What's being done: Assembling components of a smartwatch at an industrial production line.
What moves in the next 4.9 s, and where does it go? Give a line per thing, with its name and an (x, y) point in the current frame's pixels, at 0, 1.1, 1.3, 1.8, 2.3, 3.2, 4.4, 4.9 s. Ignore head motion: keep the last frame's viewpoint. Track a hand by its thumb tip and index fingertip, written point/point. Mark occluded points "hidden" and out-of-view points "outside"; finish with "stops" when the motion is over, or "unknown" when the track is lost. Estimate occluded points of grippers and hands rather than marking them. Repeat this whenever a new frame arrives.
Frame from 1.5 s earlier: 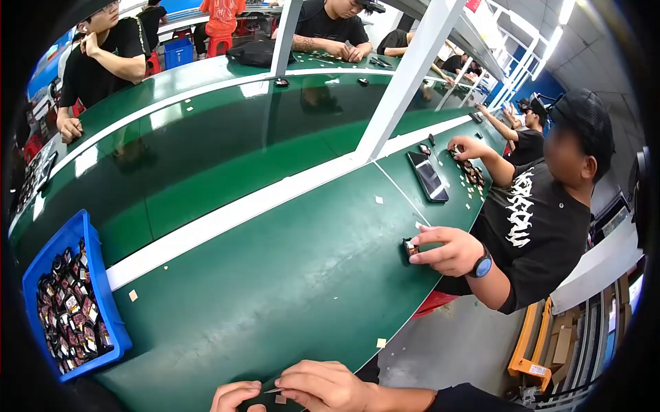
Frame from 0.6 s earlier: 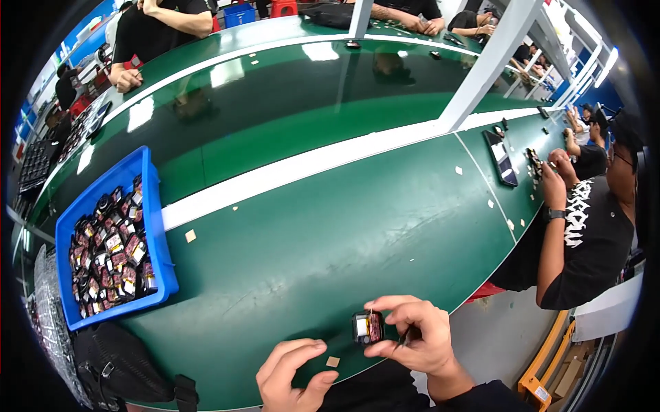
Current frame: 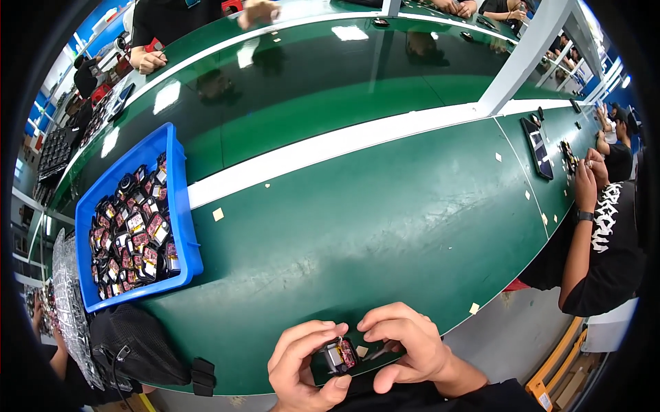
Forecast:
open black smartwatch case: (339, 355) (339, 347) (336, 346) (342, 346) (339, 349) (339, 349) (327, 349) (197, 345)
metal tweezers: (383, 350) (359, 334) (356, 335) (355, 335) (355, 337) (354, 337) (371, 332) (371, 330)
left hand: (359, 380)/(330, 332) (353, 368)/(320, 325) (348, 367)/(318, 324) (356, 368)/(325, 326) (349, 368)/(323, 326) (344, 368)/(325, 326) (341, 368)/(319, 324) (193, 372)/(176, 310)
right hand: (363, 385)/(370, 333) (357, 340)/(363, 327) (357, 339)/(364, 324) (359, 338)/(362, 329) (360, 339)/(362, 331) (362, 337)/(361, 328) (367, 335)/(372, 324) (365, 331)/(375, 323)

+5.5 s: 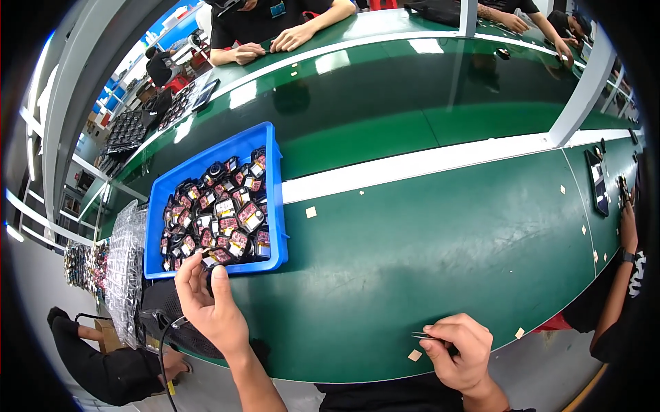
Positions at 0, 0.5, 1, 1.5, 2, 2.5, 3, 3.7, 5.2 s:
open black smartwatch case: (214, 261) (225, 249) hidden hidden hidden hidden hidden hidden hidden
metal tweezers: (426, 336) (425, 334) (415, 334) (406, 341) hidden hidden hidden (389, 351) (459, 344)
left hand: (216, 269)/(198, 255) (231, 269)/(219, 259) (365, 347)/(358, 325) (392, 360)/(385, 332) (385, 358)/(376, 342) (366, 353)/(362, 341) (382, 357)/(370, 347) (373, 353)/(371, 345) (405, 367)/(400, 334)
right hand: (419, 339)/(430, 331) (418, 337)/(427, 328) (416, 338)/(421, 323) (413, 346)/(418, 332) (403, 357)/(407, 345) (401, 358)/(404, 347) (400, 360)/(406, 348) (399, 361)/(407, 349) (445, 338)/(454, 313)

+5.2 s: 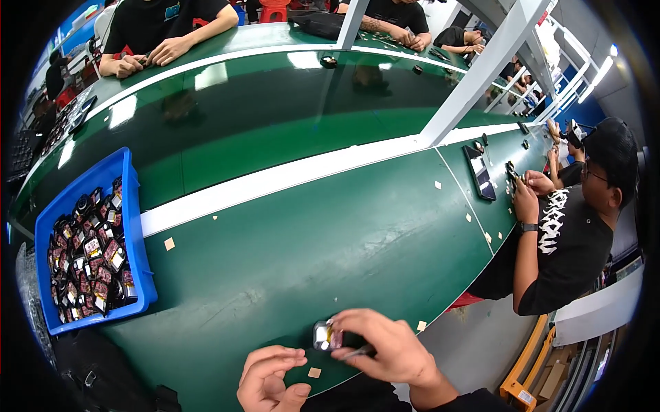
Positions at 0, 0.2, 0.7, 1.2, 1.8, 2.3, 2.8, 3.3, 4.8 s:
open black smartwatch case: (328, 336) (302, 365) (289, 372) (293, 374) (295, 375) (294, 376) (294, 374) (281, 375) hidden
metal tweezers: (358, 352) (352, 355) (335, 362) (307, 361) (307, 363) (308, 363) (306, 361) (315, 356) (296, 353)
left hand: (308, 389)/(290, 357) (301, 389)/(264, 345) (300, 395)/(278, 348) (306, 397)/(280, 349) (311, 397)/(283, 350) (310, 394)/(283, 349) (314, 392)/(283, 351) (302, 395)/(268, 350) (263, 367)/(252, 359)
right hand: (342, 350)/(341, 325) (316, 383)/(322, 358) (317, 380)/(328, 355) (317, 363)/(308, 352) (315, 365)/(309, 351) (315, 364)/(309, 352) (314, 365)/(308, 353) (316, 361)/(311, 344) (309, 346)/(301, 342)

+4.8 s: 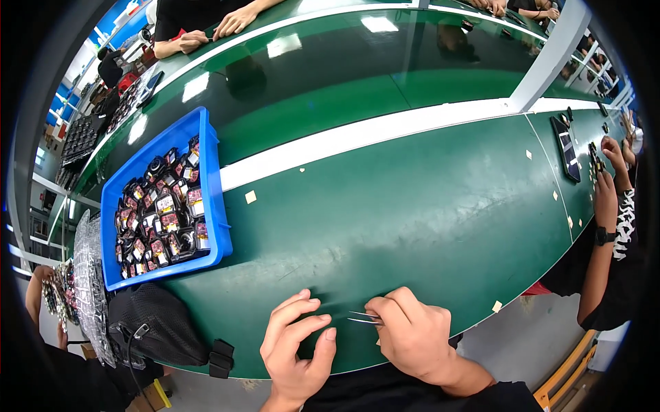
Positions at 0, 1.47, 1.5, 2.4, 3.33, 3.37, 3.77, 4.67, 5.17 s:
open black smartwatch case: hidden (553, 204) (553, 204) (553, 204) (464, 260) (452, 268) (378, 317) (362, 328) (362, 327)
metal tweezers: (368, 318) (380, 339) (379, 339) (430, 316) (500, 264) (489, 271) (432, 299) (417, 328) (413, 330)
left hand: (331, 329)/(322, 320) (370, 347)/(359, 341) (370, 347)/(358, 342) (363, 348)/(347, 353) (360, 342)/(345, 339) (364, 344)/(348, 336) (366, 340)/(346, 340) (365, 345)/(345, 313) (343, 335)/(338, 307)
right hand: (383, 311)/(377, 307) (359, 346)/(368, 335) (356, 348)/(365, 336) (408, 328)/(408, 308) (487, 258)/(485, 256) (475, 267)/(473, 264) (407, 304)/(398, 294) (387, 335)/(378, 305) (386, 335)/(376, 305)

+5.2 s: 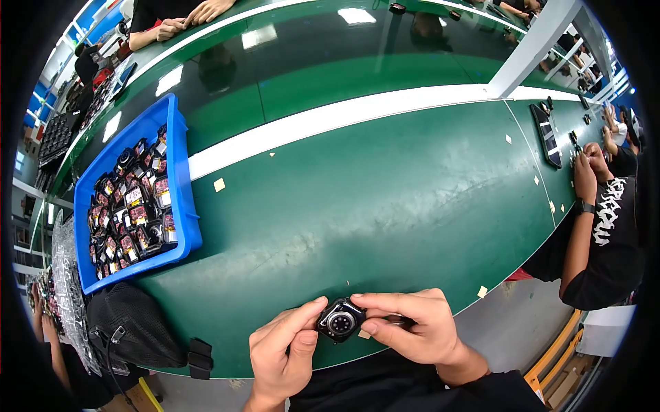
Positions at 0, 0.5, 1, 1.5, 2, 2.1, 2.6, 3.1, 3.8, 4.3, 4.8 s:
open black smartwatch case: (341, 320) (338, 319) (346, 329) (368, 287) (376, 293) (364, 279) (384, 290) (382, 299) (337, 328) (326, 336) (334, 327)
metal tweezers: (397, 320) (395, 317) (376, 332) (410, 295) (435, 322) (399, 314) (438, 321) (444, 310) (412, 334) (389, 350) (382, 352)
left hand: (322, 329)/(315, 298) (319, 326)/(314, 297) (334, 324)/(335, 324) (339, 326)/(330, 319) (338, 325)/(330, 315) (337, 325)/(330, 315) (337, 325)/(330, 315) (331, 325)/(326, 312) (360, 349)/(328, 306) (352, 359)/(319, 309) (333, 342)/(319, 306)
right hand: (368, 326)/(355, 295) (367, 323)/(356, 292) (351, 337)/(353, 308) (382, 307)/(391, 267) (379, 307)/(406, 262) (378, 300)/(396, 256) (384, 311)/(415, 264) (393, 323)/(412, 267) (355, 346)/(373, 289) (345, 343)/(353, 305) (345, 341)/(352, 306)

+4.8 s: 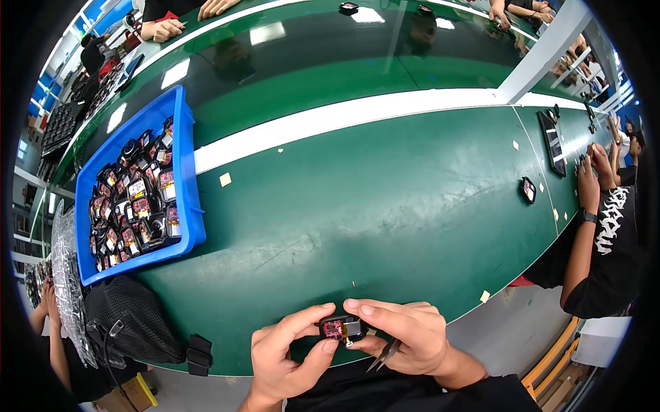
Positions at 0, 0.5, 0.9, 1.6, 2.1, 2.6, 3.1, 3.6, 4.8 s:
open black smartwatch case: (341, 329) (340, 333) (339, 351) (313, 320) (295, 322) (299, 329) (301, 329) (323, 331) (320, 332)
metal tweezers: (386, 354) (388, 358) (389, 361) (392, 318) (344, 320) (335, 319) (338, 323) (344, 319) (345, 319)
left hand: (336, 343)/(324, 306) (329, 338)/(321, 313) (303, 362)/(320, 321) (284, 319)/(341, 298) (276, 343)/(306, 288) (282, 352)/(309, 294) (290, 353)/(310, 295) (318, 355)/(315, 297) (317, 354)/(316, 296)

